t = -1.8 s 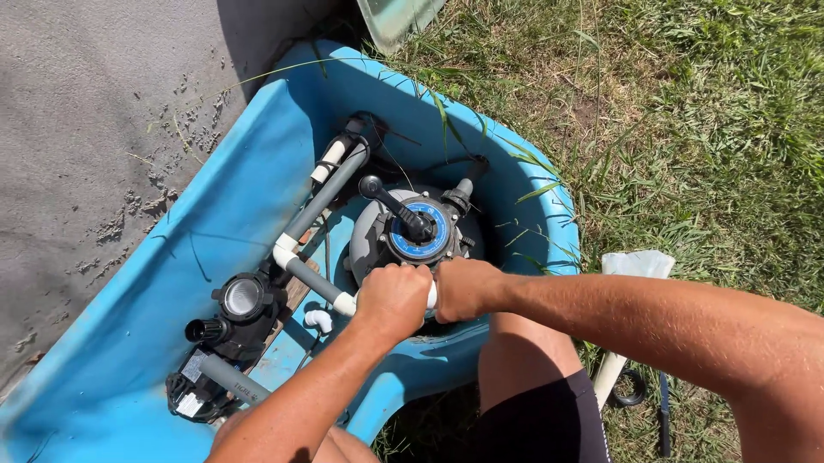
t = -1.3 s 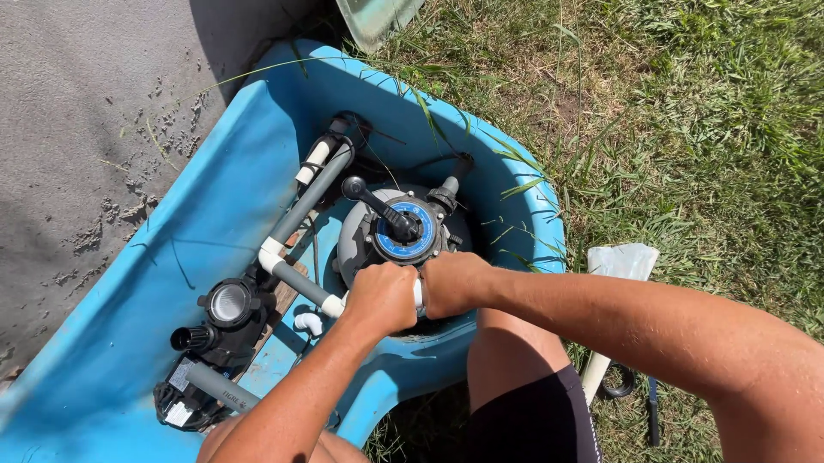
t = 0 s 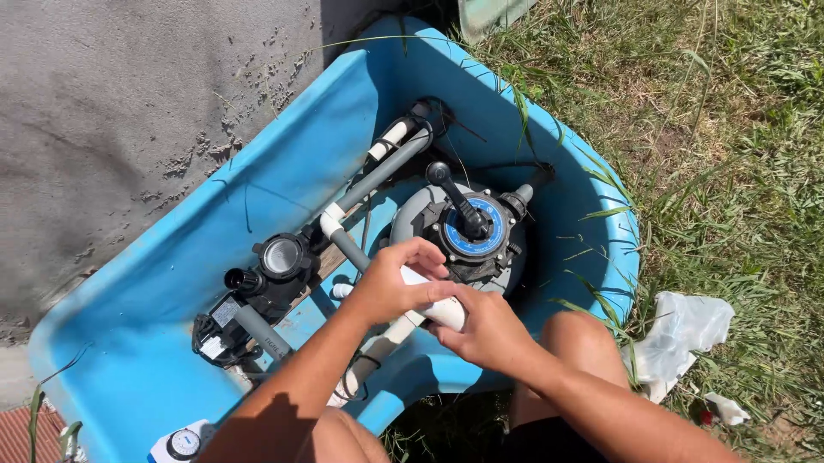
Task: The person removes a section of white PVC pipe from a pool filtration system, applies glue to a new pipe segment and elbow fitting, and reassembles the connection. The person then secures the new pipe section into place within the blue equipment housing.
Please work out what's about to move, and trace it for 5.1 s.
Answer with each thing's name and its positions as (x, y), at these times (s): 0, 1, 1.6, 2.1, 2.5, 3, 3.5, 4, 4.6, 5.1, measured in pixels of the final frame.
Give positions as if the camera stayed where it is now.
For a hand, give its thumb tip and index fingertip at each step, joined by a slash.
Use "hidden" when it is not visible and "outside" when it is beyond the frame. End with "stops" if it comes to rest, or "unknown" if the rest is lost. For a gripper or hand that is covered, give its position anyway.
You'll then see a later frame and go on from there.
short white PVC pipe with coupling: (433, 298) (327, 312) (190, 300) (207, 295) (323, 309) (379, 368) (436, 429) (333, 394) (294, 392) (260, 390)
white PVC elbow fitting: (341, 291) (341, 291) (341, 291) (341, 291) (341, 291) (341, 291) (341, 291) (341, 291) (338, 300) (296, 299)
left hand: (455, 295)/(442, 264) (339, 339)/(334, 326) (184, 297)/(193, 298) (204, 289)/(214, 291) (344, 323)/(341, 299) unknown
right hand: (432, 329)/(441, 301) (425, 325)/(421, 276) unknown

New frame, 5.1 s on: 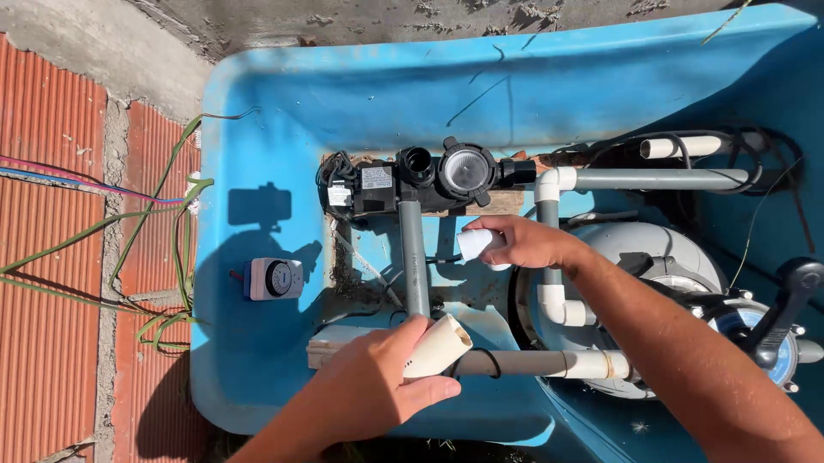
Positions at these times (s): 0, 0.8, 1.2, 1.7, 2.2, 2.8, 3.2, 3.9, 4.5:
short white PVC pipe with coupling: (431, 351) (524, 320) (511, 325) (518, 328) (517, 326) (531, 354) (493, 370) (483, 382) (494, 379)
white PVC elbow fitting: (482, 244) (608, 293) (604, 284) (612, 287) (608, 279) (606, 275) (554, 292) (533, 301) (544, 294)
left hand: (451, 384)/(435, 337) (561, 357)/(552, 288) (572, 337)/(553, 287) (582, 306)/(559, 310) (580, 295)/(558, 304) (576, 308)/(564, 310) (528, 329)/(520, 317) (522, 330)/(512, 329) (538, 312)/(528, 345)
right hand: (484, 260)/(466, 236) (616, 312)/(591, 278) (614, 297)/(587, 260) (621, 294)/(589, 255) (632, 273)/(600, 242) (602, 267)/(586, 240) (547, 293)/(542, 265) (540, 300)/(523, 269) (550, 305)/(540, 270)

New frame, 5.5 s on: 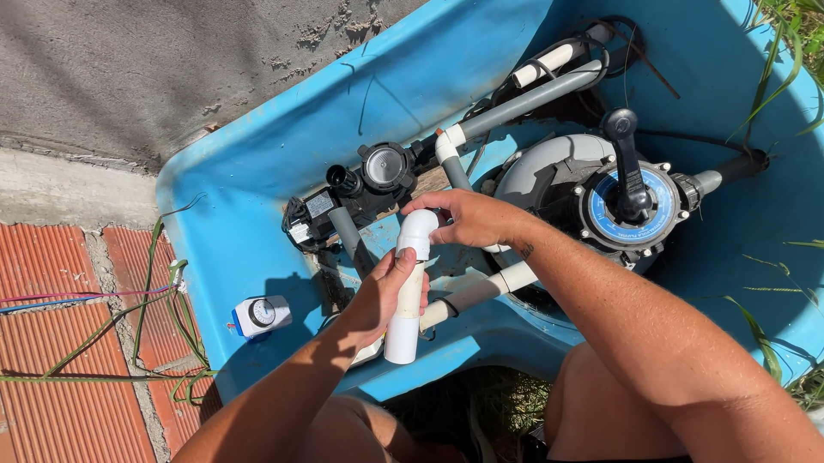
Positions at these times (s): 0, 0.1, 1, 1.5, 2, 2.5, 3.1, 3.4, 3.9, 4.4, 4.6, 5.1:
short white PVC pipe with coupling: (406, 310) (406, 311) (361, 270) (312, 220) (332, 183) (343, 191) (314, 207) (319, 231) (328, 230) (317, 209) stops
white PVC elbow fitting: (416, 230) (416, 230) (342, 195) (288, 172) (307, 135) (326, 144) (305, 155) (310, 182) (314, 182) (296, 162) (296, 159) (306, 163)
left hand: (412, 246)/(425, 267) (410, 245)/(425, 266) (327, 215)/(361, 231) (282, 177)/(303, 190) (302, 142)/(322, 156) (317, 152)/(337, 165) (297, 164)/(320, 179) (306, 188)/(319, 200) (306, 189)/(322, 201) (292, 167)/(300, 179) (293, 163)/(303, 176) (300, 169)/(313, 182)
right hand: (431, 234)/(406, 212) (430, 235)/(404, 211) (423, 224)/(413, 177) (431, 235)/(432, 216) (438, 245)/(440, 228) (441, 240)/(441, 226) (439, 241)/(440, 226) (436, 248)/(437, 232) stops

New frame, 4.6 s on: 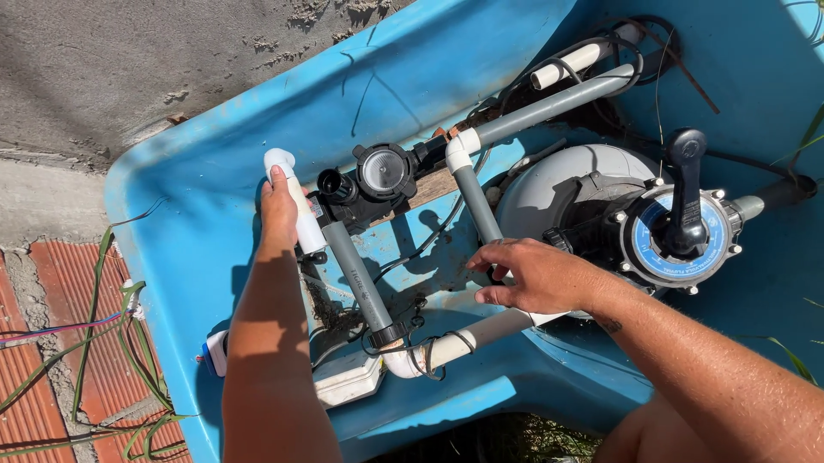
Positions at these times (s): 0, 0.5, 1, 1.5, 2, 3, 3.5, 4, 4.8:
short white PVC pipe with coupling: (303, 216) (308, 222) (307, 221) (306, 226) (368, 345) outside outside outside outside
white PVC elbow fitting: (279, 162) (291, 167) (291, 167) (291, 171) (495, 291) outside outside outside outside
left hand: (276, 166)/(287, 180) (284, 174)/(299, 188) (283, 174)/(301, 189) (281, 176)/(302, 192) (416, 258)/(425, 309) outside unknown
right hand: (472, 293)/(469, 270) (466, 295)/(464, 271) (464, 292)/(463, 269) (463, 295)/(463, 271) (456, 316)/(447, 198) outside outside outside outside

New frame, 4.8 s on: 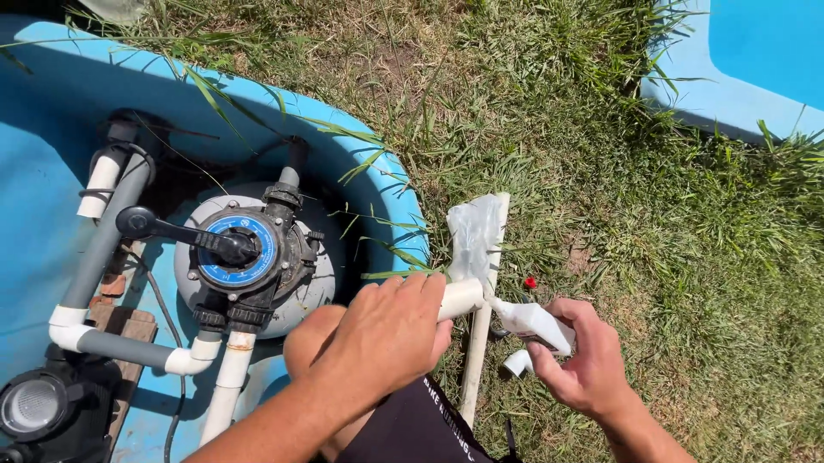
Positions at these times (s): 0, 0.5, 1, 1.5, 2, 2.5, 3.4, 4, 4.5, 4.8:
short white PVC pipe with coupling: (451, 301) (455, 309) (470, 309) (475, 313) (474, 314) (470, 314) (483, 360) (478, 350) (471, 357) (469, 355)
white glue bottle: (536, 324) (537, 334) (553, 342) (564, 340) (562, 342) (559, 342) (589, 383) (594, 382) (592, 379) (598, 370)
left hand: (447, 322)/(430, 302) (442, 329)/(432, 314) (453, 333)/(445, 315) (457, 343)/(455, 311) (452, 342)/(450, 314) (437, 329)/(441, 318) (487, 403)/(472, 351) (493, 379)/(475, 346) (487, 357)/(475, 363) (495, 376)/(481, 371)
right hand: (534, 347)/(544, 319) (532, 355)/(543, 325) (540, 357)/(557, 319) (546, 354)/(566, 318) (544, 358)/(562, 319) (542, 355)/(559, 320) (577, 394)/(587, 358) (578, 390)/(592, 355) (574, 388)/(587, 352) (580, 377)/(600, 339)

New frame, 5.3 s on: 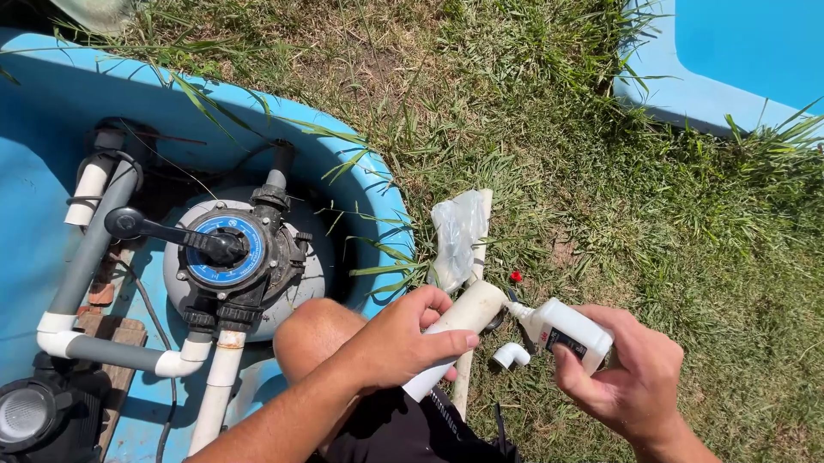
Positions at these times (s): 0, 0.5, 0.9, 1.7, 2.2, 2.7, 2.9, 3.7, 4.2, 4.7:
short white PVC pipe with coupling: (453, 334) (457, 332) (455, 335) (457, 334) (467, 348) (444, 340) (445, 335) (455, 325) (442, 333) (443, 343)
white PVC elbow fitting: (511, 354) (511, 354) (511, 354) (511, 354) (511, 354) (511, 354) (511, 354) (506, 351) (529, 304) (521, 320)
white glue bottle: (568, 333) (567, 339) (574, 336) (571, 341) (553, 272) (521, 249) (521, 256) stops
left hand: (476, 340)/(452, 324) (470, 321)/(468, 335) (479, 327)/(468, 342) (469, 315)/(473, 330) (485, 375)/(480, 353) (457, 365)/(443, 342) (459, 356)/(448, 335) (467, 345)/(456, 330) (453, 356)/(443, 347) (455, 369)/(439, 360)
right hand: (556, 348)/(574, 314) (552, 351)/(570, 315) (566, 344)/(583, 310) (558, 355)/(572, 320) (537, 297)/(550, 278) (513, 266)/(526, 256) (517, 275)/(521, 265) (511, 366)/(513, 354) (530, 312)/(518, 296) (518, 345)/(506, 316)

